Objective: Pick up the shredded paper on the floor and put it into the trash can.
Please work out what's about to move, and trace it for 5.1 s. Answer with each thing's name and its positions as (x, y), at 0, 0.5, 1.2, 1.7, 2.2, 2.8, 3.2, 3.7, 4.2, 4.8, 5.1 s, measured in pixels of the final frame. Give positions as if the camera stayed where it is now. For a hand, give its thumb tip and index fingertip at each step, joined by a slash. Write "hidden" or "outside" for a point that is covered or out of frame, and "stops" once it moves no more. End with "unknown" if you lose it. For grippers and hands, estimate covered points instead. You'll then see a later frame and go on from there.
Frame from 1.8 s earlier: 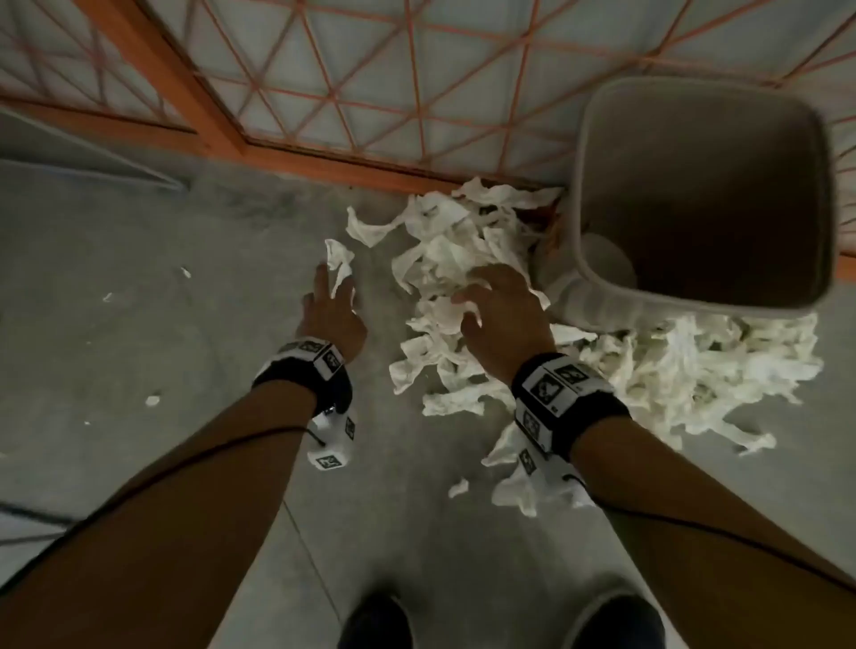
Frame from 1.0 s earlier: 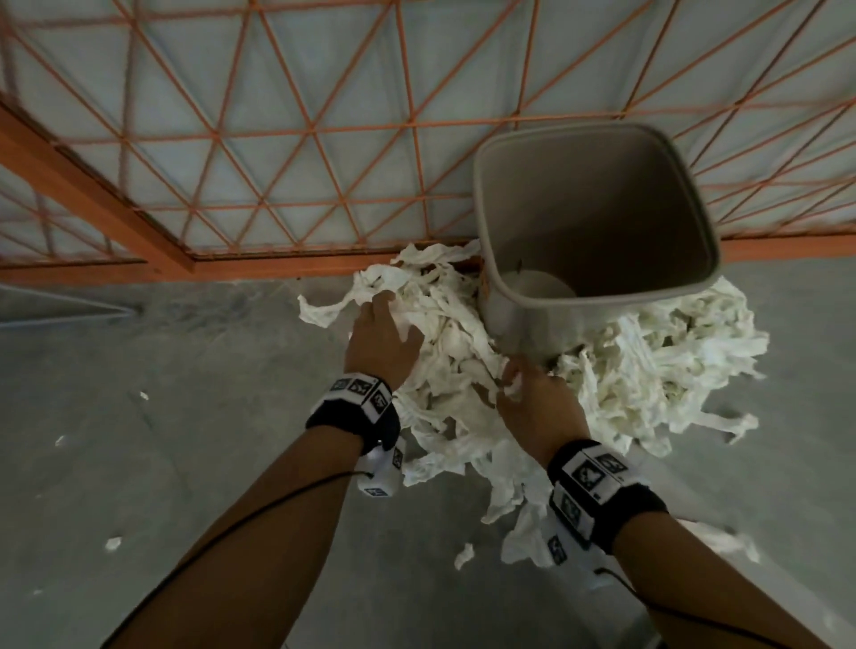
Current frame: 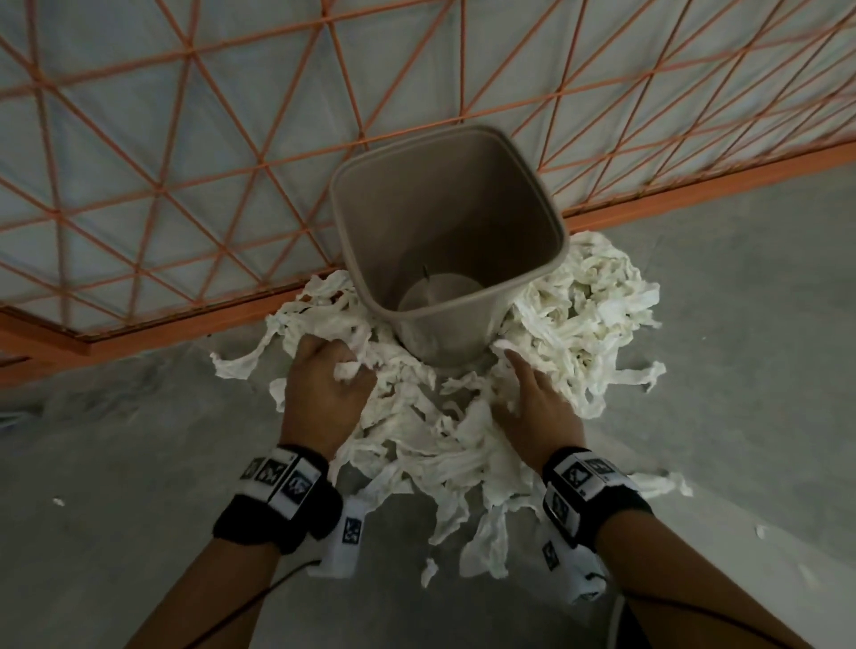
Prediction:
bunch of white shredded paper: (435, 428) (465, 465) (465, 452) (431, 447) (414, 451) (415, 449) (474, 169) (456, 227) (437, 270) stops
bunch of white shredded paper: (374, 355) (374, 355) (374, 355) (374, 355) (374, 355) (374, 355) (374, 355) (374, 355) (374, 355) (370, 399) (372, 405)
left hand: (364, 371)/(354, 368) (436, 459)/(418, 418) (436, 445)/(441, 405) (403, 433)/(400, 407) (423, 502)/(394, 460) (369, 432)/(364, 458) (382, 121)/(388, 135) (438, 253)/(423, 195) (439, 501)/(459, 461) (404, 477)/(400, 465) (385, 468)/(387, 464)
right hand: (497, 404)/(507, 353) (484, 403)/(516, 408) (484, 464)/(492, 434) (515, 412)/(532, 393) (504, 465)/(537, 434) (521, 413)/(518, 396) (532, 85)/(516, 124) (444, 212)/(448, 157) (552, 426)/(552, 411) (553, 513)/(554, 509) (601, 493)/(631, 499)

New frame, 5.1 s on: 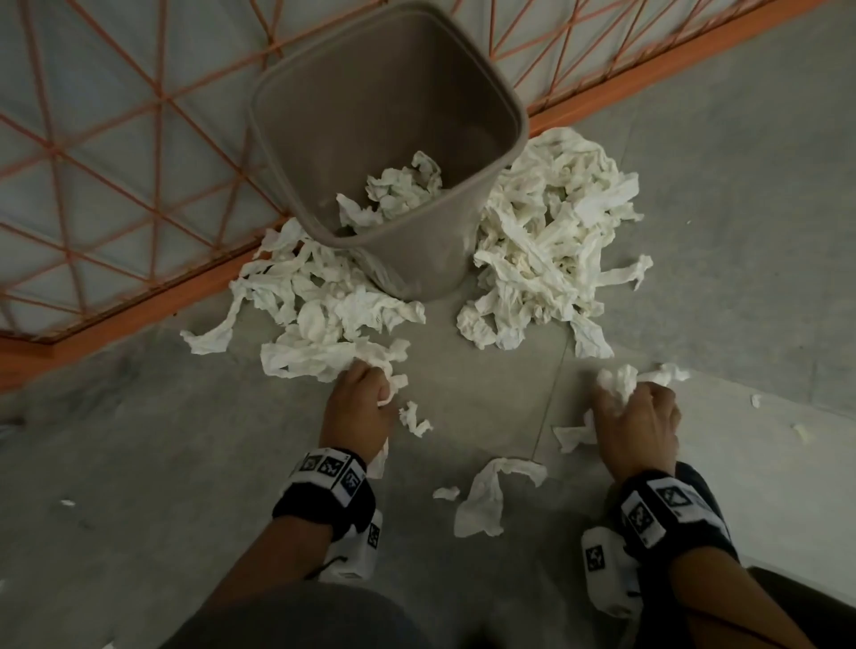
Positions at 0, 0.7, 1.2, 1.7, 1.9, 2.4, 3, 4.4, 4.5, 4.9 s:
bunch of white shredded paper: (361, 355) (391, 380) (380, 323) (369, 328) (345, 326) (391, 344) (410, 346) (523, 339) (530, 338) (527, 332)
left hand: (381, 410)/(381, 405) (416, 432)/(416, 421) (418, 366)/(416, 332) (378, 353)/(383, 318) (367, 353)/(355, 296) (333, 360)/(315, 336) (381, 340)/(363, 316) (486, 351)/(518, 298) (495, 361)/(520, 324) (497, 359)/(490, 342)
right hand: (598, 393)/(628, 394) (579, 418)/(570, 437) (474, 512)/(473, 450) (510, 470)/(511, 458) (519, 395)/(502, 359) (489, 325)/(490, 283) (446, 356)/(481, 319) (530, 313)/(543, 322) (543, 315)/(556, 314) (582, 303)/(568, 309)

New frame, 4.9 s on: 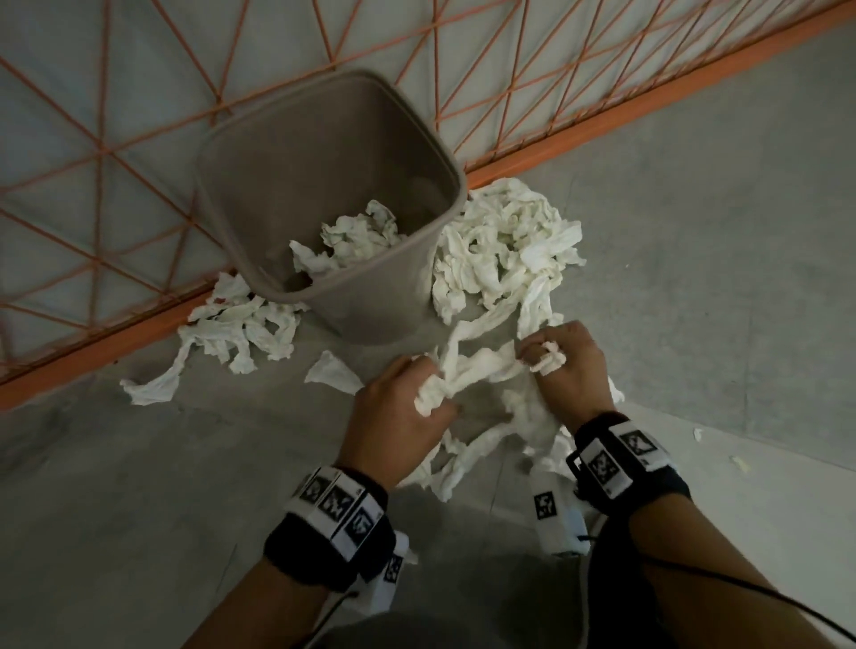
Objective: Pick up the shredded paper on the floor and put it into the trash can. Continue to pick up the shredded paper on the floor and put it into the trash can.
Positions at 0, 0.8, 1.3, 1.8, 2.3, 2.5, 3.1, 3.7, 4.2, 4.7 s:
bunch of white shredded paper: (481, 375) (329, 99) (342, 232) stops
bunch of white shredded paper: (238, 325) (238, 325) (238, 325) (238, 325) (238, 325) (202, 328) (228, 364) (333, 360) (401, 346) (364, 415)
left hand: (449, 406)/(442, 390) (327, 123)/(283, 58) (166, 191)/(208, 184) (157, 348)/(173, 374) (154, 465)/(168, 449) (169, 432)/(162, 390) (177, 377)/(178, 357) (282, 350)/(292, 332) (300, 299)/(302, 301) (272, 400)/(270, 390)
right hand: (531, 347)/(517, 353) (229, 5)/(273, 5) (278, 188)/(294, 130) outside (192, 399)/(182, 353) (217, 363)/(194, 307) (279, 366)/(269, 351) (359, 370)/(383, 377) (419, 361)/(427, 309) (469, 328)/(469, 361)

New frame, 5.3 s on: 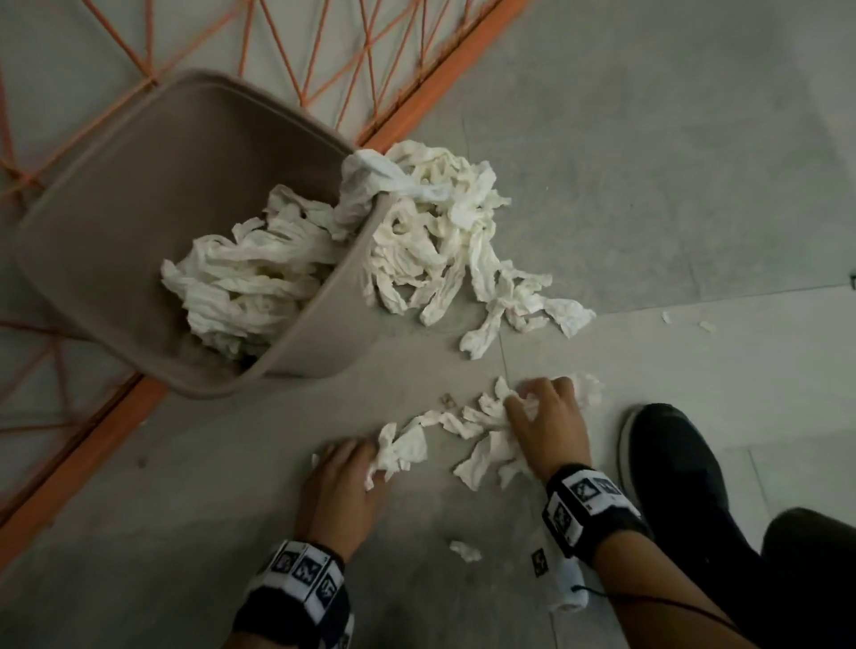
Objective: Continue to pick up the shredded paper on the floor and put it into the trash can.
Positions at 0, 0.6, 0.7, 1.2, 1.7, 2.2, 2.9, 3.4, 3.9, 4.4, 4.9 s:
bunch of white shredded paper: (448, 435) (522, 351) (512, 343) (465, 468) (462, 518) (449, 409) (460, 353) (448, 343) (468, 239) (452, 228) (448, 251)
left hand: (388, 484)/(382, 471) (480, 380)/(488, 350) (474, 367)/(475, 353) (491, 478)/(467, 468) (455, 568)/(462, 512) (426, 440)/(423, 430) (432, 374)/(450, 321) (450, 371)/(441, 343) (481, 289)/(458, 271) (445, 314)/(456, 253) (436, 306)/(421, 292)
right hand: (509, 401)/(519, 394) (541, 341)/(547, 297) (523, 325)/(528, 276) (512, 315)/(520, 314) (464, 312)/(464, 273) (489, 338)/(496, 333) (471, 366)/(465, 344) (469, 304)/(456, 304) (437, 203)/(448, 201) (464, 217)/(409, 181) (464, 262)/(463, 249)

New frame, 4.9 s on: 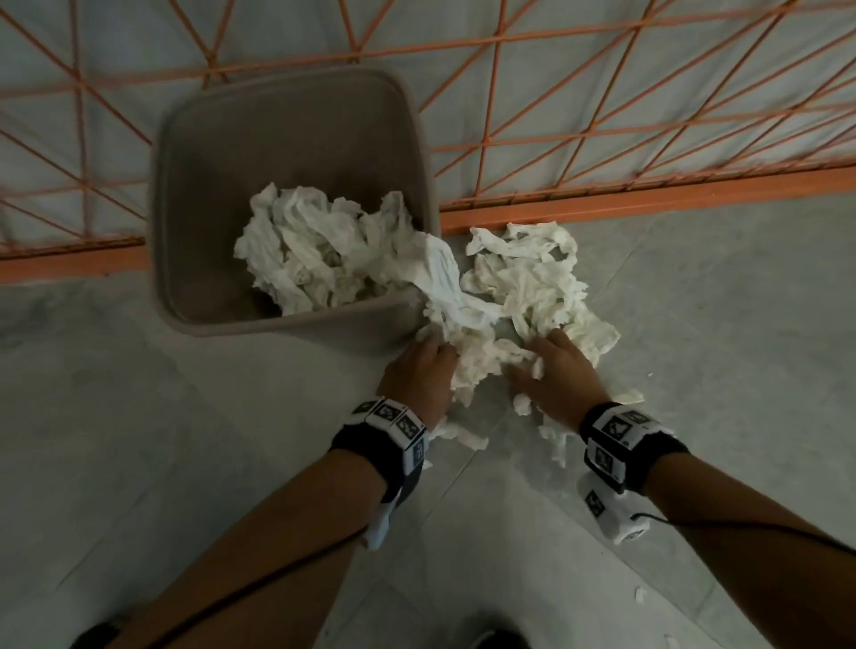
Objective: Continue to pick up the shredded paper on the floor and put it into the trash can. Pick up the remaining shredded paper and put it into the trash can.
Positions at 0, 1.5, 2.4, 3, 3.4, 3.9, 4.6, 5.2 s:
bunch of white shredded paper: (498, 351) (471, 397) (546, 393) (328, 40) (346, 220) (310, 239) stops
small bunch of white paper scraps: (524, 248) (524, 248) (524, 248) (524, 248) (524, 248) (524, 248) (524, 248) (505, 271)
left hand: (447, 381)/(449, 359) (429, 420)/(423, 368) (513, 443)/(512, 408) outside (304, 239)/(312, 191) (357, 271)/(363, 291) (438, 439)/(450, 423) (470, 409)/(451, 416)
right hand: (508, 369)/(521, 356) (474, 443)/(487, 421) (556, 396)/(571, 372) outside (306, 198)/(292, 194) (362, 256)/(386, 254) (412, 131)/(356, 131) (501, 293)/(507, 250)

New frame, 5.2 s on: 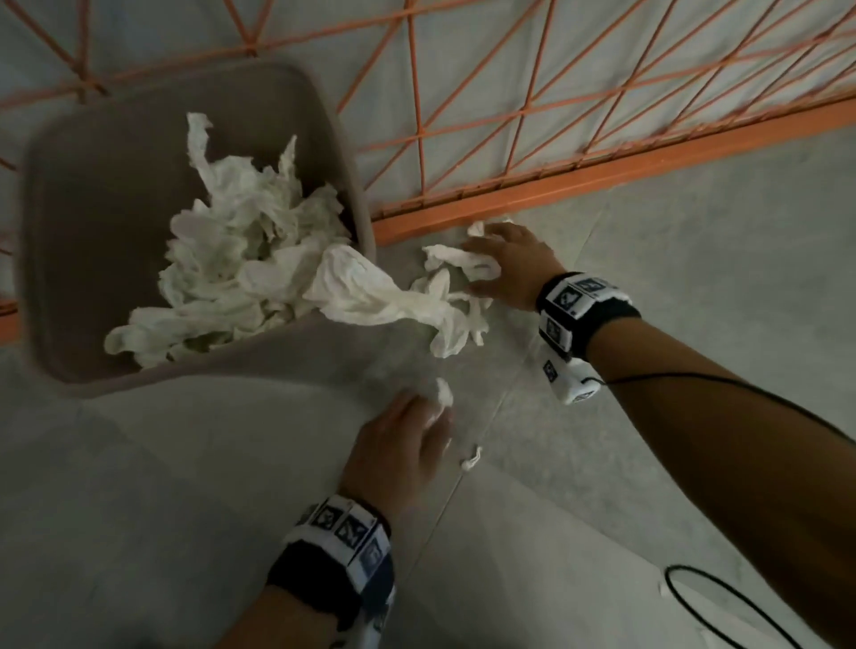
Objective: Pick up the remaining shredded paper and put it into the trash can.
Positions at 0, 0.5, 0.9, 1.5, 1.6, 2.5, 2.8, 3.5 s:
small bunch of white paper scraps: (465, 268) (483, 316) (470, 358) (465, 383) (463, 369) (431, 406) (243, 199) (211, 281)
left hand: (450, 422)/(431, 433) (455, 353)/(460, 317) (435, 365)/(429, 366) (465, 393)/(462, 361) (464, 376)/(463, 345) (349, 387)/(358, 495) (127, 117)/(118, 89) (137, 266)/(146, 277)
right hand: (466, 292)/(464, 246) (523, 317)/(511, 308) (513, 320)/(510, 328) (461, 515)/(463, 481) (474, 490)/(474, 478) (444, 398)/(460, 443) (364, 287)/(308, 247) (276, 276)/(266, 277)

